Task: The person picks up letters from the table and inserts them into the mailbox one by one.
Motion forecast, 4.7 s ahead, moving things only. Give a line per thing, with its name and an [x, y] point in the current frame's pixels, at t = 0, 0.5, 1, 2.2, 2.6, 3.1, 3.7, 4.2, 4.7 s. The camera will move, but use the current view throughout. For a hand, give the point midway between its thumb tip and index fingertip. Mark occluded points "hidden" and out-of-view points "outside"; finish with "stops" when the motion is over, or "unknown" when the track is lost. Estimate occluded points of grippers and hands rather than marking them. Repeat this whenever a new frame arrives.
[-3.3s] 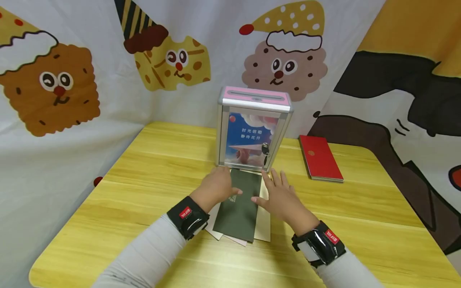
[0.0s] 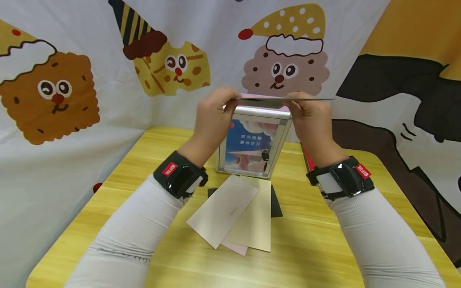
dark green envelope: [269, 102] [270, 88] [265, 84] [262, 95] [260, 94] [257, 99] [256, 101] hidden hidden
left hand: [243, 97] [248, 87] [248, 84] [250, 95] [250, 83] [241, 107] [241, 111] [240, 110] [237, 120]
right hand: [287, 100] [287, 92] [281, 98] [288, 85] [283, 86] [276, 97] [274, 101] [276, 98] [289, 122]

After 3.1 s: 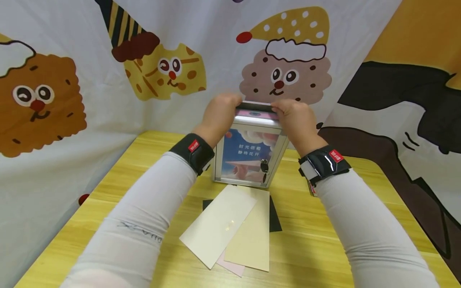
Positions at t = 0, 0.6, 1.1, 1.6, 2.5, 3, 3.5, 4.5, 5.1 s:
off-white envelope: [220, 223] [220, 223] [220, 223] [220, 223] [220, 223] [222, 223] [222, 223] [226, 215] [262, 167]
left hand: [239, 115] [239, 119] [238, 118] [235, 131] [217, 217] [217, 218] [215, 217] [209, 202] [231, 170]
right hand: [277, 105] [275, 109] [276, 106] [291, 134] [271, 219] [272, 219] [274, 220] [264, 222] [266, 191]

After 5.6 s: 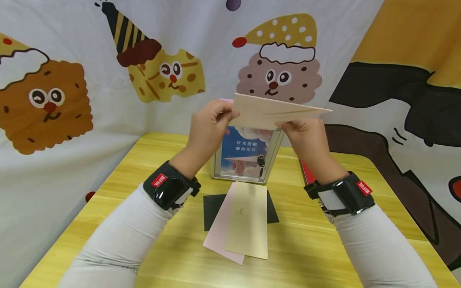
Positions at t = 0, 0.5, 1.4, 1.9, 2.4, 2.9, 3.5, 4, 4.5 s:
off-white envelope: [269, 113] [264, 88] [259, 83] [261, 84] [253, 95] [252, 100] [251, 104] [250, 105] hidden
left hand: [239, 112] [237, 89] [235, 99] [237, 99] [240, 86] [240, 92] [244, 100] [241, 105] [243, 105]
right hand: [280, 118] [273, 94] [274, 97] [280, 89] [273, 102] [271, 105] [271, 101] [269, 105] [269, 106]

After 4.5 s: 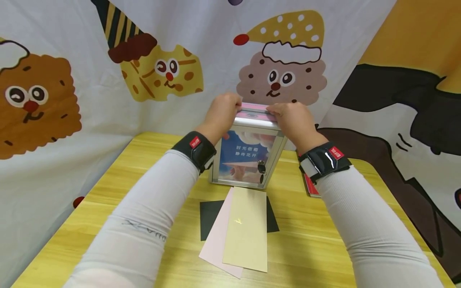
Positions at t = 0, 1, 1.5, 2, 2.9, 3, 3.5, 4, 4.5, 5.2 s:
pale yellow envelope: [246, 227] [246, 227] [246, 227] [248, 226] [247, 227] [246, 228] [237, 234] [254, 196] [273, 145] [278, 97]
left hand: [244, 106] [239, 182] [242, 221] [243, 224] [240, 223] [236, 221] [225, 220] [237, 195] [242, 153] [248, 100]
right hand: [273, 108] [294, 179] [285, 212] [285, 216] [294, 218] [296, 218] [292, 221] [267, 217] [281, 168] [292, 101]

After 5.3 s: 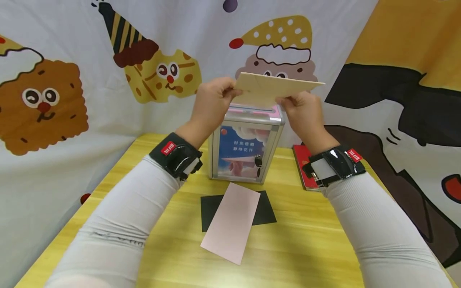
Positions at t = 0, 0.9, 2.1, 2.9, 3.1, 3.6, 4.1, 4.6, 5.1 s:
pale yellow envelope: [267, 90] [256, 89] [252, 98] [252, 102] [254, 103] [252, 106] hidden hidden hidden
left hand: [241, 93] [237, 100] [239, 96] [240, 95] [242, 97] [240, 109] [239, 112] [238, 106] [226, 156]
right hand: [280, 95] [270, 105] [272, 103] [270, 100] [272, 99] [270, 106] [271, 107] [272, 108] [286, 156]

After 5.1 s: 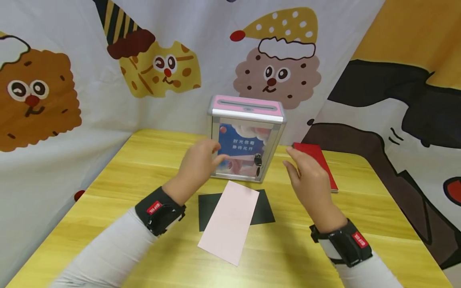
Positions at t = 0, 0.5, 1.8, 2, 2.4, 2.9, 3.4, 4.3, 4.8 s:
pink envelope: [230, 221] [230, 221] [232, 222] [232, 227] [241, 216] [268, 164] [284, 120] [263, 81] [262, 77]
left hand: [226, 155] [229, 208] [222, 212] [223, 214] [228, 205] [244, 168] [252, 125] [241, 87] [239, 88]
right hand: [288, 157] [271, 208] [282, 217] [282, 217] [266, 218] [274, 185] [291, 131] [275, 95] [274, 99]

